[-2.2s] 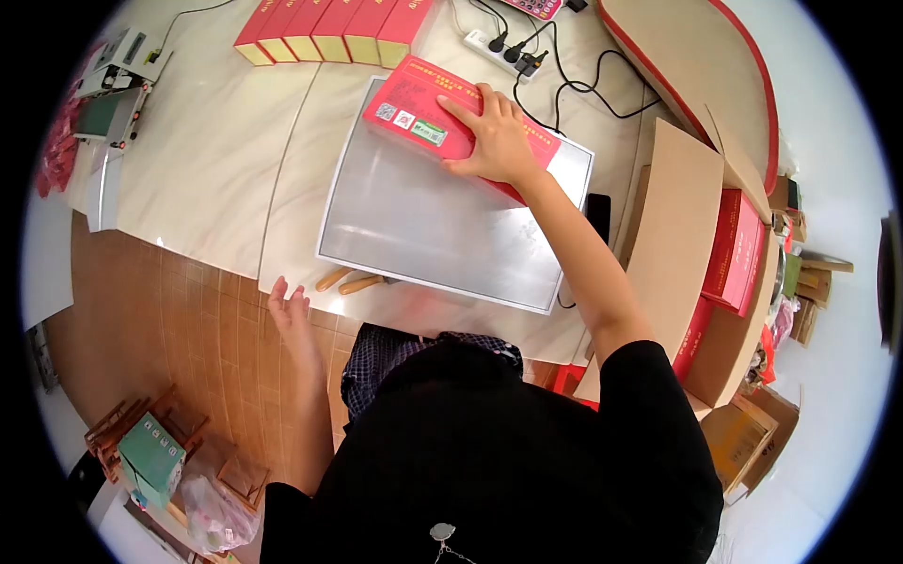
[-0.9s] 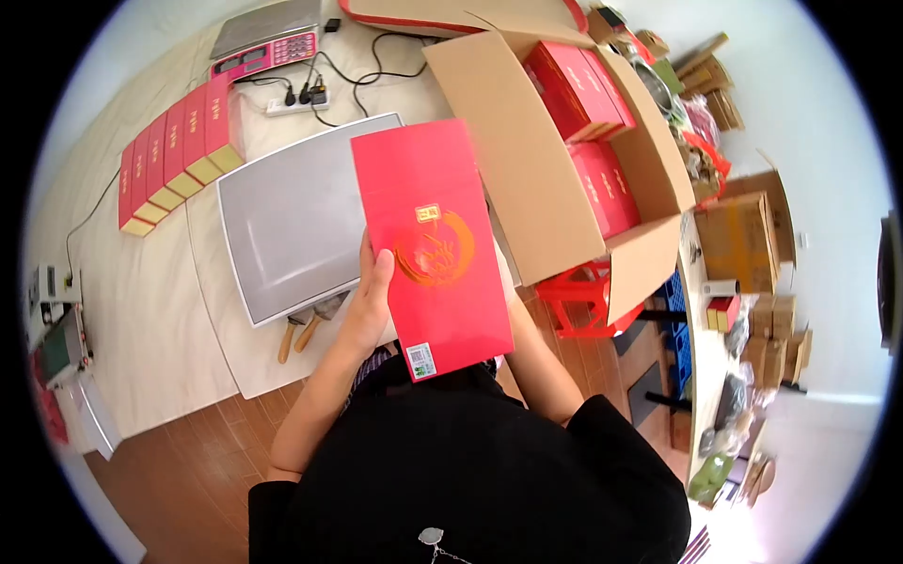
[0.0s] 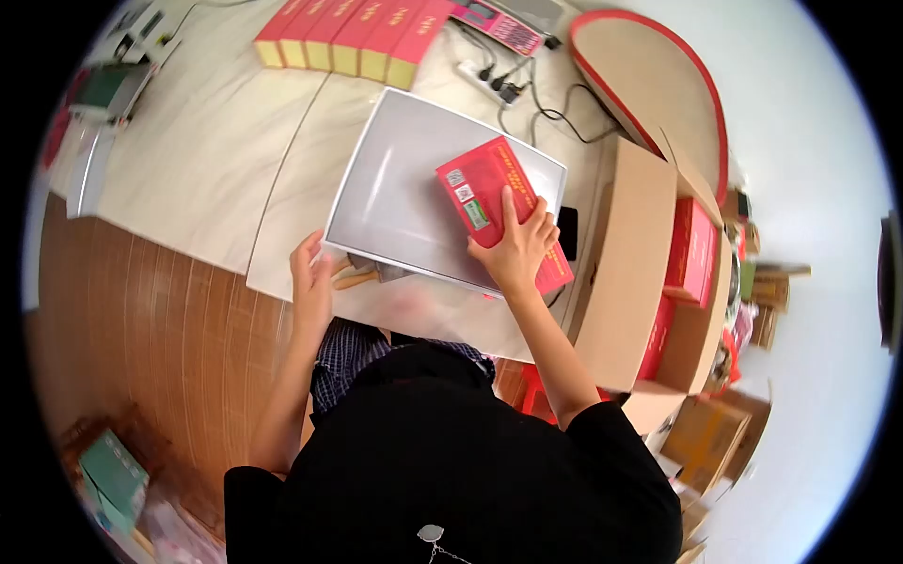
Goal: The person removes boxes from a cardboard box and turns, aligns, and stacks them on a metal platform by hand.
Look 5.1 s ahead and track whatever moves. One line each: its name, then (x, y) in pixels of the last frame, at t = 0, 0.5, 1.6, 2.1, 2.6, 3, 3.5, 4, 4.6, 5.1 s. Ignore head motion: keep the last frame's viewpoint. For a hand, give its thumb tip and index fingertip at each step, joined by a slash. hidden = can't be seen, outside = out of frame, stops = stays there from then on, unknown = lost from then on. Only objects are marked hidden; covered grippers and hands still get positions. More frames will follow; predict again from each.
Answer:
red gift box with gold lettering: (502, 214) (426, 183) (634, 285) (477, 293) (435, 275) (438, 233) (497, 259) (593, 306) (738, 290) (683, 232)
left hand: (326, 254)/(321, 231) (306, 274)/(297, 253) (605, 290)/(608, 221) (438, 309)/(473, 294) (397, 306)/(421, 286) (405, 264)/(424, 236) (427, 235)/(439, 226) (599, 314)/(573, 236) (601, 248)/(596, 238) (473, 229)/(471, 222)
right hand: (479, 239)/(509, 188) (413, 194)/(458, 140) (686, 347)/(696, 332) (497, 351)/(503, 269) (461, 323)/(456, 259) (460, 283)/(459, 219) (553, 281)/(499, 270) (619, 317)/(590, 295) (736, 308)/(757, 301) (675, 237)/(690, 229)

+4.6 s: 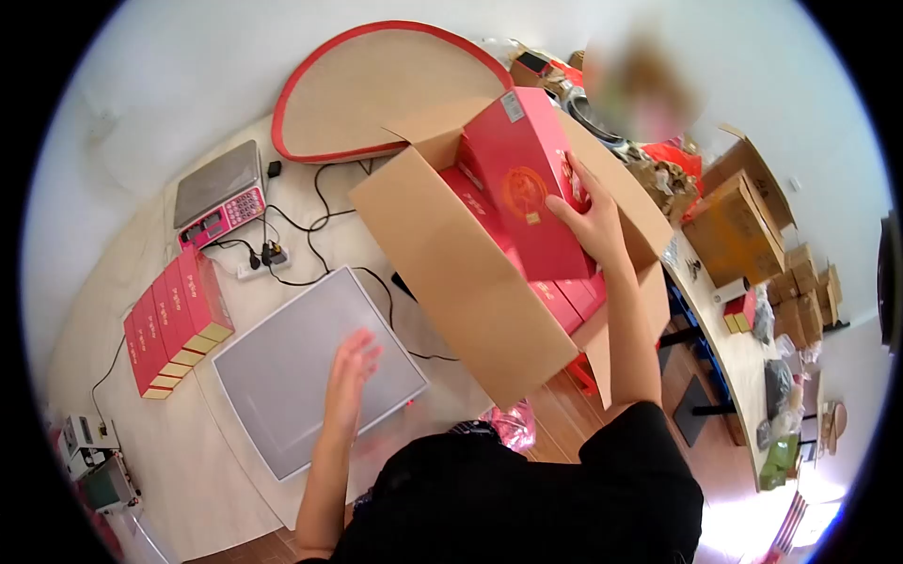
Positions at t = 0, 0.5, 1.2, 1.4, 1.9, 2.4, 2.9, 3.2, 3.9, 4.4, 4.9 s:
red gift box with gold lettering: (531, 183) (475, 177) stops
red gift box with gold lettering: (205, 293) (205, 293) (205, 293) (205, 293) (205, 293) (205, 278) (197, 297) (259, 362) (285, 368) (283, 368) (314, 341)
red gift box with gold lettering: (182, 307) (182, 307) (182, 307) (182, 307) (180, 299) (197, 295) (200, 340) (269, 408) (301, 406) (305, 406) (337, 381)
left hand: (354, 353)/(363, 332) (306, 415)/(310, 403) (174, 391)/(176, 381) (171, 343)/(169, 337) (180, 312)/(169, 314) (177, 298)/(184, 304) (221, 355)/(195, 359) (309, 407)/(272, 416) (224, 439)/(224, 434) (229, 402)/(253, 395) (258, 381)/(287, 371)
right hand: (549, 201)/(569, 155) (476, 188)/(477, 167) (264, 265)/(256, 256) (218, 289)/(220, 284) (208, 269)/(214, 271) (200, 262)/(205, 277) (176, 293)/(200, 292) (227, 364)/(245, 358) (327, 282)/(323, 279) (323, 332)/(327, 311) (358, 285)/(354, 276)

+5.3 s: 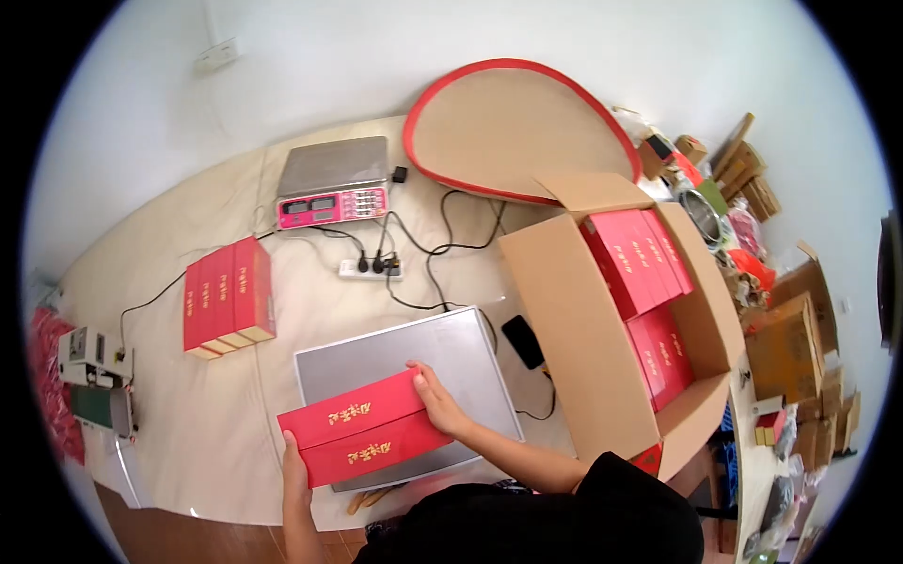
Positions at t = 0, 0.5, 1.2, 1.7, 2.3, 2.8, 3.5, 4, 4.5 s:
red gift box with gold lettering: (351, 409) (359, 405) (399, 393) (373, 397) (373, 397) (367, 401) (412, 398) stops
red gift box with gold lettering: (372, 450) (374, 446) (411, 432) (390, 434) (390, 434) (383, 443) (356, 415) stops
left hand: (284, 430)/(309, 425) (276, 424)/(296, 415) (321, 413)/(339, 405) (274, 470)/(278, 453) (388, 497)/(378, 476) (352, 463)/(336, 454) (336, 477)/(326, 423) (328, 383)/(337, 369) (330, 382)/(332, 367)
right hand: (418, 377)/(407, 363) (436, 376)/(426, 367) (466, 373)/(466, 360) (436, 362)/(438, 340) (307, 373)/(320, 375) (304, 420)/(319, 409) (433, 447)/(445, 381) (418, 370)/(410, 342) (415, 370)/(406, 346)

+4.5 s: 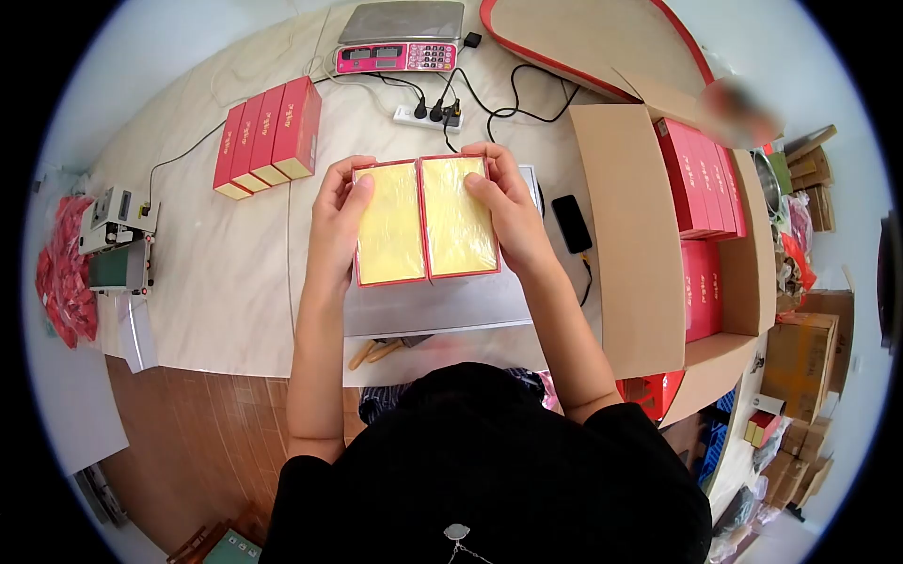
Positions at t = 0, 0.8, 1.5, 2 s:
red gift box with gold lettering: (459, 216) (449, 224) (445, 237) (431, 242)
red gift box with gold lettering: (389, 223) (379, 230) (428, 292) (433, 288)
left hand: (368, 176)/(374, 164) (351, 249)/(370, 243) (451, 323)/(377, 308) (456, 313)/(374, 326)
right hand: (468, 177)/(463, 154) (510, 224)/(497, 221) (447, 206)/(426, 212) (433, 186)/(415, 196)

